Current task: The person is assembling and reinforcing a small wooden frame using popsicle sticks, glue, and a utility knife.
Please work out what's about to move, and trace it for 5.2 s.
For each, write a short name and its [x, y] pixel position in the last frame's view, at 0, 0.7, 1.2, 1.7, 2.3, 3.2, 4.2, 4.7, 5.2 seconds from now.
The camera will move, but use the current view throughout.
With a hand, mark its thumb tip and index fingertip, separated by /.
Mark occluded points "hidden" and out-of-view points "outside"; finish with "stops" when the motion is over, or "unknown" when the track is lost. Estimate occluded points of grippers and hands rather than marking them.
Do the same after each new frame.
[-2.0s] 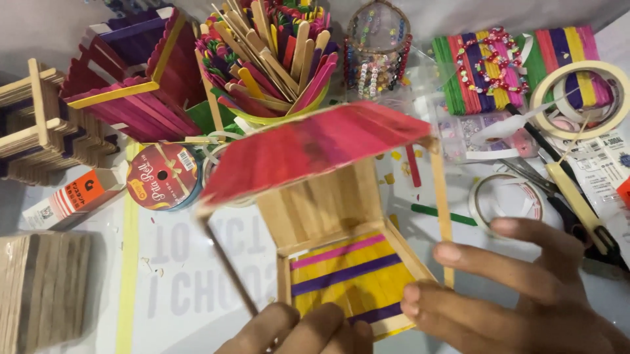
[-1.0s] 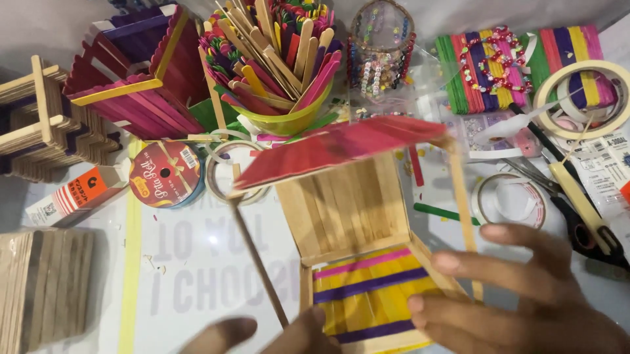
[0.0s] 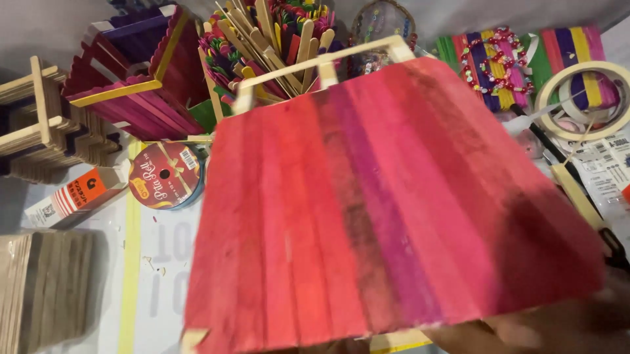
popsicle stick house frame with red and yellow panels: [379, 211] [334, 226] [331, 228] [357, 197] [352, 212] [369, 241] [356, 229] [344, 227] [358, 215]
left hand: [491, 274]/[515, 253] [366, 336]/[387, 308] [390, 313]/[391, 314] [414, 302]/[376, 292] [410, 298]/[382, 342] [287, 349]/[309, 335] [389, 318]/[371, 288] [393, 301]/[381, 287] [381, 315]/[369, 276]
right hand: outside/[424, 315] [430, 312]/[429, 308] [436, 326]/[424, 324] [444, 317]/[476, 266] [438, 332]/[446, 313] [433, 314]/[439, 318] [410, 331]/[429, 300] [400, 324]/[400, 313] [411, 337]/[490, 263]

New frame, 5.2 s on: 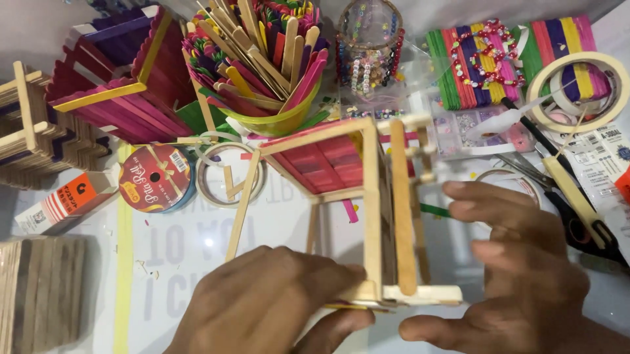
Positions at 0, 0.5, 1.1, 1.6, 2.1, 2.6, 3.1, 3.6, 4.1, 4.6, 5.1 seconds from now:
popsicle stick house frame with red and yellow panels: [345, 211] [342, 216] [330, 198] [331, 207] [367, 197] [390, 218] [377, 212] [371, 224] [369, 215] [296, 173] [334, 213]
left hand: [368, 311]/[356, 273] [278, 312]/[231, 302] [272, 302]/[240, 290] [279, 306]/[243, 293] [254, 327]/[257, 295] [350, 303]/[357, 306] [365, 291]/[364, 289] [363, 294]/[361, 305] [339, 301]/[350, 312] [314, 261]/[307, 288] [345, 289]/[331, 303]
right hand: [403, 332]/[478, 256] [383, 332]/[457, 252] [413, 269]/[432, 241] [420, 273]/[440, 245] [409, 305]/[431, 280] [393, 304]/[380, 308] [394, 298]/[385, 296] [423, 317]/[412, 297] [446, 327]/[429, 318] [406, 249]/[395, 234] [416, 285]/[400, 230]

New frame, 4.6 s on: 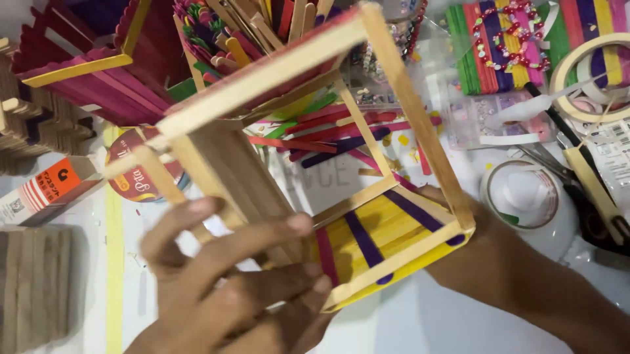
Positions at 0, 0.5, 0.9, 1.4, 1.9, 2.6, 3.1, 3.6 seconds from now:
popsicle stick house frame with red and yellow panels: [310, 167] [350, 210] [354, 205] [357, 203] [365, 202] [359, 184] [331, 179] [355, 197]
left hand: [331, 268]/[323, 298] [362, 296]/[347, 312] [370, 292]/[355, 304] [365, 296]/[359, 311] [370, 293]/[362, 311] [299, 262]/[279, 230] [343, 284]/[334, 285] [361, 276]/[344, 300]
right hand: [418, 246]/[407, 229] [427, 282]/[410, 224] [495, 242]/[493, 242] [416, 303]/[402, 307] [429, 305]/[405, 313] [458, 256]/[465, 173] unknown

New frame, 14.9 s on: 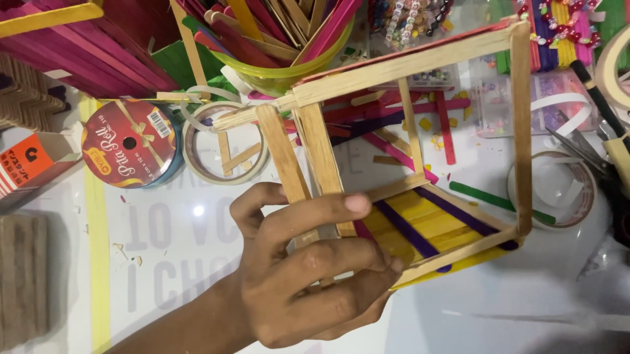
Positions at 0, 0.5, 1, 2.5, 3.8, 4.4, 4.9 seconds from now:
popsicle stick house frame with red and yellow panels: [394, 162] [405, 163] [395, 170] [382, 155] [387, 175] stops
translucent glue bottle with long nozzle: hidden hidden hidden outside [621, 247] [615, 239] [614, 236]
left hand: [395, 257]/[368, 286] [385, 266]/[374, 292] [383, 274]/[372, 297] [371, 272]/[369, 264] [383, 291]/[351, 331] [390, 289]/[358, 328] [381, 294]/[348, 321]

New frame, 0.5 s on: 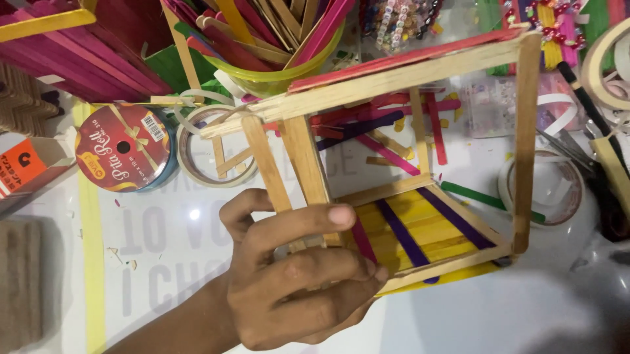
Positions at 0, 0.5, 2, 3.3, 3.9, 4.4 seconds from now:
popsicle stick house frame with red and yellow panels: [394, 162] [384, 169] [372, 155] [378, 174] stops
translucent glue bottle with long nozzle: hidden hidden [615, 232] [603, 241] [599, 234] [598, 231]
left hand: [375, 263]/[365, 289] [373, 271]/[363, 294] [362, 270]/[360, 261] [374, 287]/[343, 328] [381, 286]/[351, 325] [372, 291]/[340, 318]

